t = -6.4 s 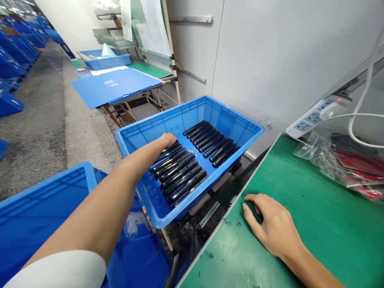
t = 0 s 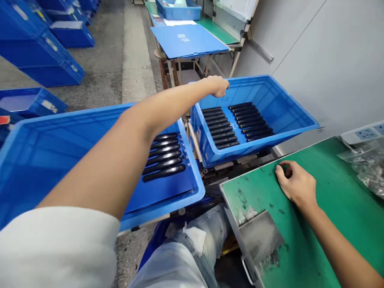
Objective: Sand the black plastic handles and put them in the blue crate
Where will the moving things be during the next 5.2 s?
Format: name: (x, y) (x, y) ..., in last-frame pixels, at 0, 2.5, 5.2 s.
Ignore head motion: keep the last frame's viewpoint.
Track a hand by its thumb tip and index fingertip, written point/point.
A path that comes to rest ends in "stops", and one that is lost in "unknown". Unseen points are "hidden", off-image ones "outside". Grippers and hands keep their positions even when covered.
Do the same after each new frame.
blue plastic divider sheet: (187, 39) (180, 10) (271, 149)
right hand: (278, 167)/(280, 165) (227, 172)/(231, 179) unknown

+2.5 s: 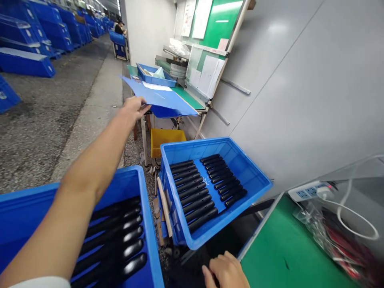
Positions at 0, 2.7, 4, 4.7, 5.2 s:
blue plastic divider sheet: (159, 96) (223, 206) stops

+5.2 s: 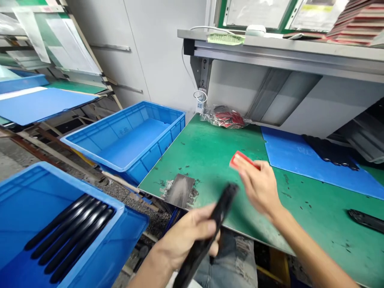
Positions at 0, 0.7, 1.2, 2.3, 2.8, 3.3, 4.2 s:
red and grey sanding pad: (243, 162) (259, 165) (277, 167) (250, 189) (257, 226) (243, 270) outside
black plastic handle: (207, 236) (209, 228) (208, 222) (181, 210) (205, 194) (211, 197) (229, 167)
black plastic handle: (367, 220) (367, 220) (367, 220) hidden hidden hidden (313, 191)
left hand: (215, 229)/(224, 217) (213, 223)/(221, 238) (213, 232)/(215, 225) (187, 166)/(186, 175) (202, 163)/(212, 164) (216, 171)/(218, 173) (311, 199)/(319, 196)

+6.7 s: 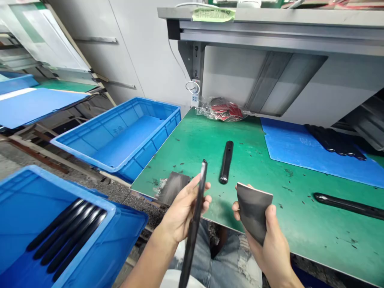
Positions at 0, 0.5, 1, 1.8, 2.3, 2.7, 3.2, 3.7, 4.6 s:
red and grey sanding pad: (253, 210) (220, 228) (239, 173) (248, 224) (222, 238) (241, 222) (229, 205) (209, 228) (234, 189)
black plastic handle: (194, 224) (193, 231) (192, 240) (189, 190) (191, 194) (187, 198) (177, 198) (177, 194) (168, 207)
right hand: (269, 205)/(244, 195) (213, 270)/(203, 237) (231, 185)/(221, 175) (259, 243)/(254, 209) (228, 219)/(233, 209) (242, 240)/(243, 209) (219, 224)/(223, 211) (208, 220)/(210, 210) (224, 205)/(230, 192)

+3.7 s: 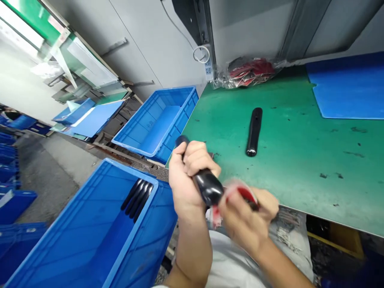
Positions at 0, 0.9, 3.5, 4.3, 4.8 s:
red and grey sanding pad: (235, 200) (261, 160) hidden (276, 233) (281, 207)
black plastic handle: (199, 170) (190, 180) (238, 135) stops
black plastic handle: hidden hidden hidden (232, 199) (210, 197)
left hand: (191, 148)/(180, 161) (178, 139)/(185, 143) outside/(369, 204) (207, 149)/(212, 153) (220, 156)/(226, 166)
right hand: (235, 194)/(234, 183) (251, 178)/(255, 163) unknown

